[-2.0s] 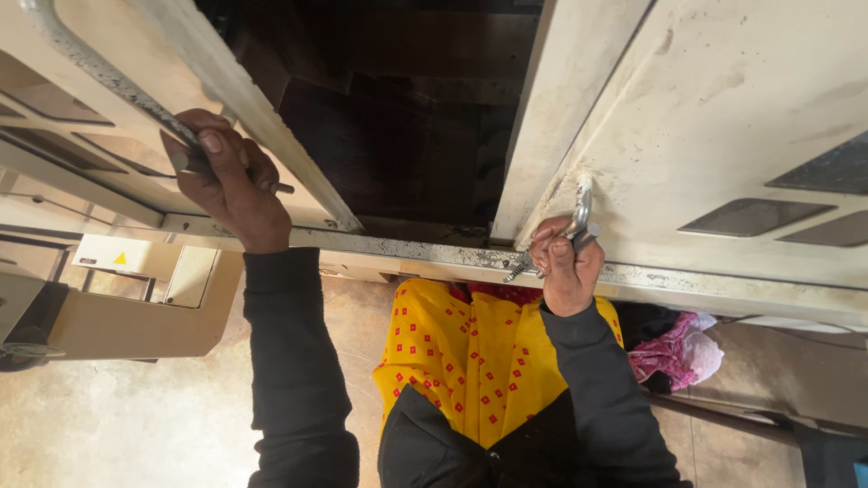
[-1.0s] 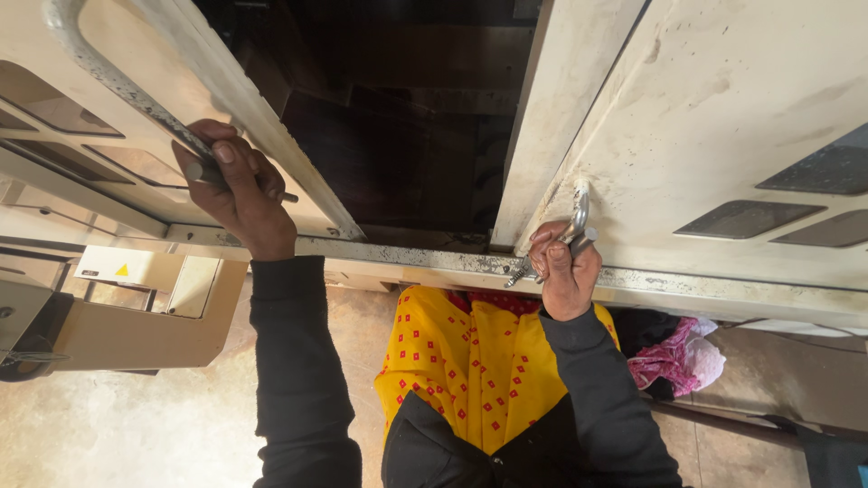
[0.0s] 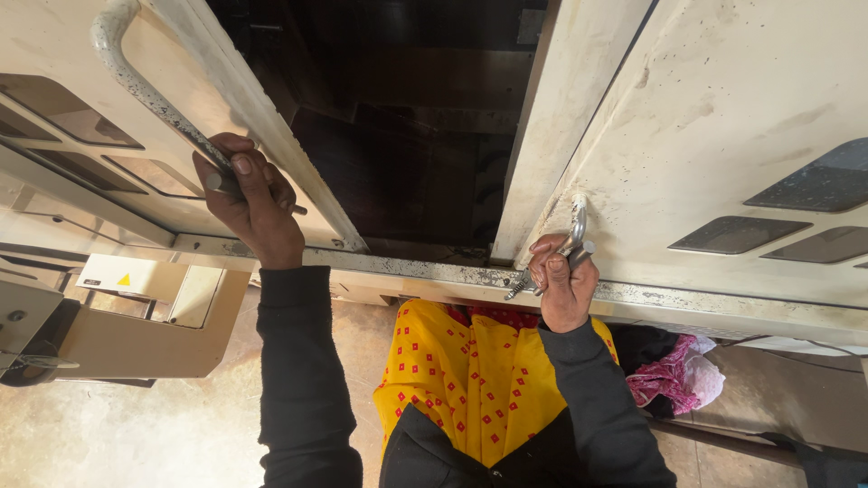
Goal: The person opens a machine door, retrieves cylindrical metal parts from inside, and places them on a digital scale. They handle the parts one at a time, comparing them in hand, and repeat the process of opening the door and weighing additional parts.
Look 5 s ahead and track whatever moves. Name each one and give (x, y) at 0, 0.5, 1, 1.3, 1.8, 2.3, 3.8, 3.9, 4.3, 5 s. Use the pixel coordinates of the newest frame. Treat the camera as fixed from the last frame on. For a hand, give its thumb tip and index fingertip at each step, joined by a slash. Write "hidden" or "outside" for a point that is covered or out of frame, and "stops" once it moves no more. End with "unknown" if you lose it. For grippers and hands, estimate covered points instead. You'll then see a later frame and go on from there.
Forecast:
cream sliding machine door with painted handle: (159, 137) (158, 139) (156, 139) (157, 139) (155, 138) (157, 138) (152, 132) (150, 131) (152, 138) (140, 130)
cream sliding machine door with shiny handle and logo: (712, 152) (710, 152) (711, 152) (713, 151) (714, 151) (715, 152) (732, 148) (737, 146) (747, 143) (756, 148)

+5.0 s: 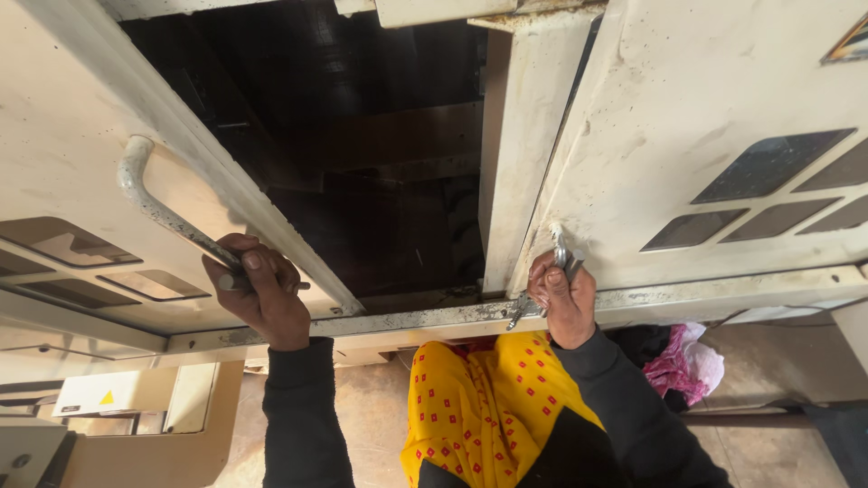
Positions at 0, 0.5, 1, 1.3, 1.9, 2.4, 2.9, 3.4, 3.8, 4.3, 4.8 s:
cream sliding machine door with painted handle: (149, 244) (160, 246) (168, 253) (158, 250) (184, 244) (177, 244) (177, 247) (164, 254) (156, 254) stops
stepped cylindrical metal part: (258, 283) (265, 284) (267, 288) (260, 287) (231, 279) (229, 279) (230, 277) stops
left hand: (250, 250)/(251, 243) (256, 249)/(253, 245) (253, 251)/(252, 249) (243, 251)/(246, 249) (203, 251)/(173, 214) (195, 242)/(216, 230) (196, 238)/(219, 229) (196, 239)/(219, 230) (192, 236)/(218, 227) (194, 237)/(218, 226) (196, 229)/(219, 221)

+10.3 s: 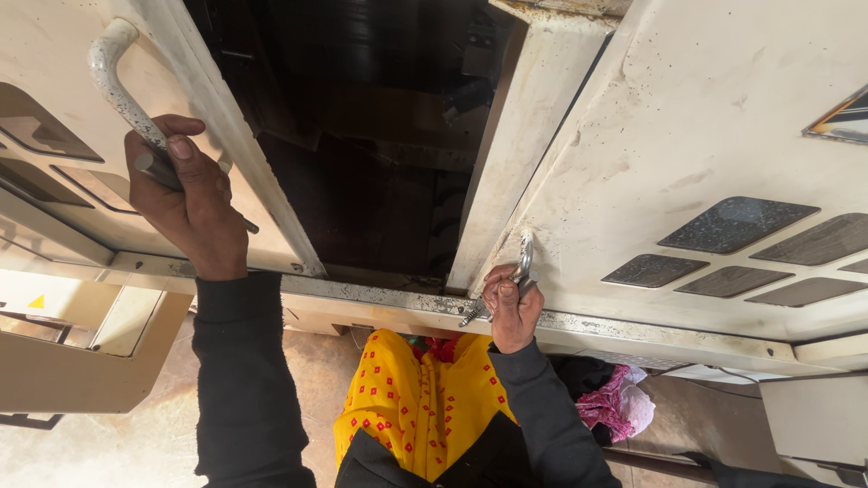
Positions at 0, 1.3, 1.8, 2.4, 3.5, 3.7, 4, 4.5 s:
cream sliding machine door with painted handle: (118, 149) (119, 147) (95, 138) (63, 158) stops
stepped cylindrical metal part: (189, 191) (187, 188) (151, 180) (75, 186) stops
left hand: (173, 134)/(200, 140) (172, 131)/(199, 140) (134, 127)/(155, 131) (28, 137)/(61, 130) (34, 151)/(52, 126) (25, 151)/(51, 125) (22, 151)/(49, 129) (31, 154)/(45, 123)

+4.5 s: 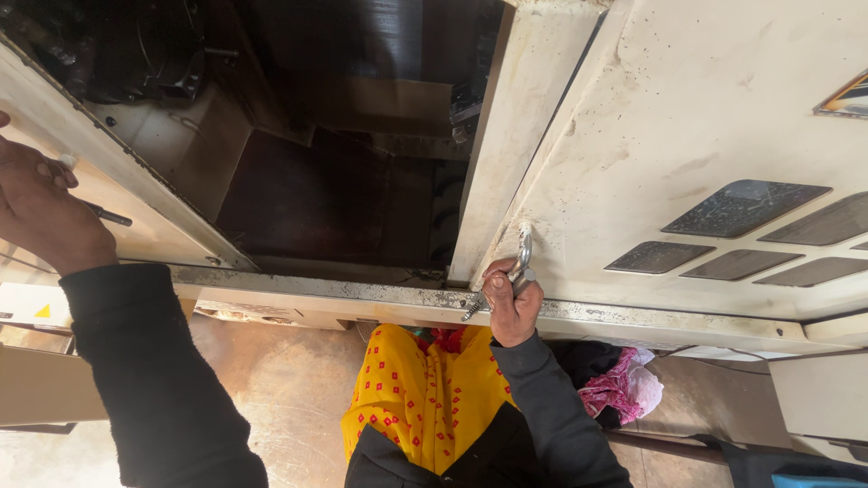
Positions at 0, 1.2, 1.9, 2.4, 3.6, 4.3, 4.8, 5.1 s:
left hand: (11, 164)/(22, 132) (13, 165)/(29, 135) outside/(35, 140) outside/(32, 134) outside/(31, 134) outside/(39, 137) stops

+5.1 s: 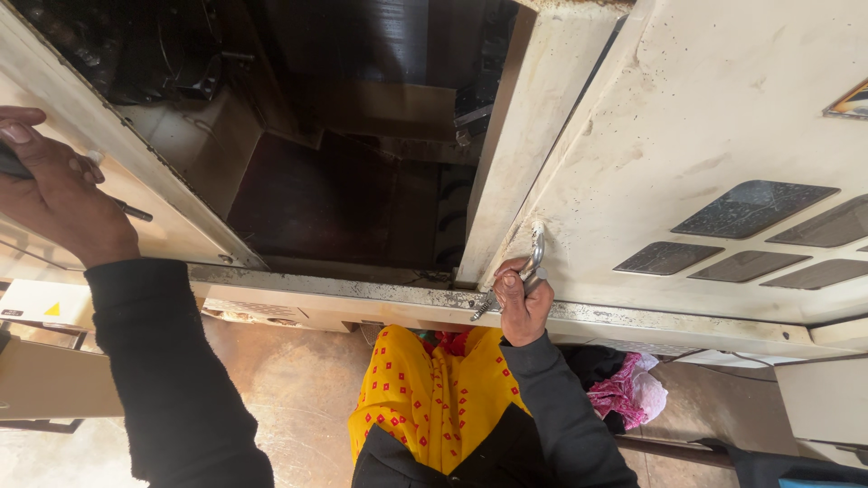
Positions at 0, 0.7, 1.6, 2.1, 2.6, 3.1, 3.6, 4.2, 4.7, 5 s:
cream sliding machine door with painted handle: (54, 163) (53, 161) (39, 168) (46, 175) outside stops
cream sliding machine door with shiny handle and logo: (686, 180) (684, 181) (774, 226) (821, 288) hidden hidden hidden hidden hidden hidden
stepped cylindrical metal part: (68, 186) (69, 178) (55, 182) (57, 190) (233, 215) (234, 84) (303, 237) (277, 255) (281, 248) (280, 247)
stepped cylindrical metal part: (507, 296) (505, 295) (636, 303) (791, 333) (471, 304) (409, 291) (410, 258) (266, 47) (260, 39) (254, 35)
stepped cylindrical metal part: (236, 56) (236, 56) (236, 56) (236, 56) (236, 56) (224, 57) (315, 215) (247, 220) (242, 209) (239, 208)
left hand: (19, 144)/(57, 136) (25, 141)/(58, 131) (23, 143)/(50, 139) (6, 145)/(36, 138) (238, 192)/(240, 188) (248, 101)/(245, 108) (327, 236)/(343, 219) (284, 255)/(280, 230) (287, 247)/(283, 223) (285, 247)/(280, 221)
right hand: (511, 276)/(501, 276) (510, 277)/(501, 276) (648, 287)/(643, 284) (819, 315)/(814, 310) (466, 307)/(451, 287) (418, 299)/(409, 275) (402, 256)/(404, 246) (274, 54)/(310, 39) (242, 36)/(286, 34) (236, 30)/(280, 24)

